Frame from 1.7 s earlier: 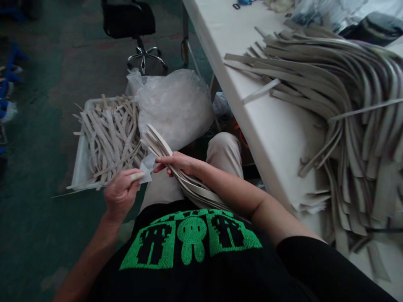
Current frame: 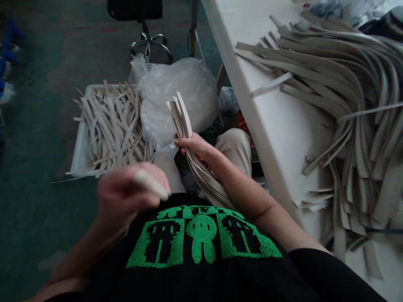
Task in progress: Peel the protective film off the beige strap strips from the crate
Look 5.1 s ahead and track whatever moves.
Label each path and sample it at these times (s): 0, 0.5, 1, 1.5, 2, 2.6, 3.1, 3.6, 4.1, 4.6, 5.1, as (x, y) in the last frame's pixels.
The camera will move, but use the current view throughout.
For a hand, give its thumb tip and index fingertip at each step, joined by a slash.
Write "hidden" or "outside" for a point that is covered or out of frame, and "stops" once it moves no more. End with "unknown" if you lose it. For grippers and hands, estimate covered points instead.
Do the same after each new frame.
bundle of beige strap strips: (193, 157) (192, 160) (197, 162) (189, 164) (186, 167) (186, 167) (190, 162) (188, 171) (182, 165) (192, 158) (187, 170)
clear plastic film sleeve: (164, 152) (166, 156) (73, 142) (135, 154) (131, 157) (126, 162) (127, 163) (156, 172) (156, 165) (136, 158) (124, 158)
left hand: (154, 199)/(153, 193) (179, 169)/(177, 174) (61, 108)/(65, 119) (129, 129)/(135, 134) (128, 131)/(132, 136) (124, 137)/(132, 142) (139, 149)/(139, 151) (174, 185)/(171, 193) (171, 179)/(173, 178) (142, 148)/(141, 155) (114, 131)/(116, 140)
right hand: (174, 143)/(175, 138) (173, 146)/(174, 141) (181, 142)/(182, 157) (173, 162)/(184, 171) (173, 171)/(178, 170) (176, 172)/(178, 171) (176, 158)/(181, 169) (162, 165)/(163, 164) (165, 165)/(165, 159) (174, 154)/(181, 158) (174, 178)/(180, 177)

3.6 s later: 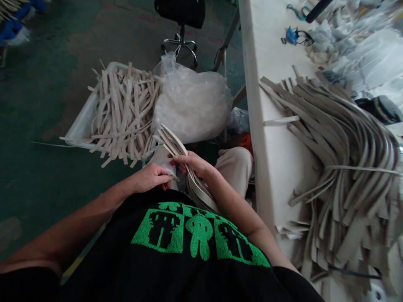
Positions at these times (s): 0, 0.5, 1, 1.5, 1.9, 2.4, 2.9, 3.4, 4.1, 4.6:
bundle of beige strap strips: (191, 172) (188, 165) (203, 161) (193, 170) (191, 173) (190, 171) (189, 171) (188, 168) (206, 164) (194, 160)
clear plastic film sleeve: (162, 164) (164, 158) (148, 145) (138, 141) (139, 140) (140, 140) (142, 139) (144, 133) (131, 133) (108, 110)
single beige strap strip: hidden hidden hidden hidden hidden hidden hidden hidden (171, 151) (159, 143)
left hand: (175, 181)/(171, 187) (174, 174)/(175, 174) (158, 138)/(153, 143) (138, 114)/(137, 122) (145, 117)/(139, 123) (145, 116)/(140, 124) (148, 118)/(141, 125) (157, 133)/(153, 135) (160, 143)/(157, 144) (159, 141)/(158, 142)
right hand: (170, 160)/(169, 158) (173, 159)/(174, 154) (189, 153)/(191, 159) (180, 174)/(184, 175) (179, 175)/(179, 172) (179, 175)/(176, 170) (178, 174)/(176, 169) (177, 172)/(177, 168) (188, 163)/(191, 162) (173, 158)/(178, 154)

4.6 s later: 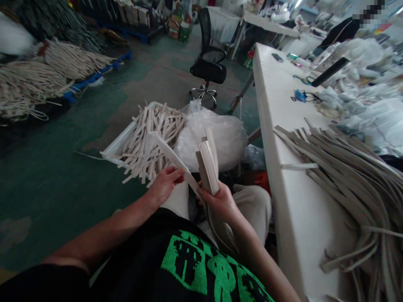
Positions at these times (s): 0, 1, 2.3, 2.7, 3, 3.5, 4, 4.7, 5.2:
bundle of beige strap strips: (213, 192) (210, 195) (231, 190) (237, 192) (220, 189) (230, 188) (235, 193) (227, 189) (225, 186)
clear plastic film sleeve: (154, 143) (183, 164) (196, 175) (180, 169) (199, 177) (194, 184) (192, 201) (118, 101) hidden
single beige strap strip: (184, 172) (190, 178) (199, 178) (183, 173) (199, 177) (194, 184) (192, 201) (118, 101) hidden
left hand: (187, 170)/(184, 171) (189, 164)/(183, 165) (187, 166)/(195, 177) unknown
right hand: (196, 188)/(199, 184) (196, 185)/(198, 182) (219, 187)/(214, 183) (230, 188)/(224, 184) (210, 176)/(210, 174) (223, 171)/(222, 165) (224, 169)/(222, 171) (224, 167)/(222, 173) (218, 167)/(218, 172)

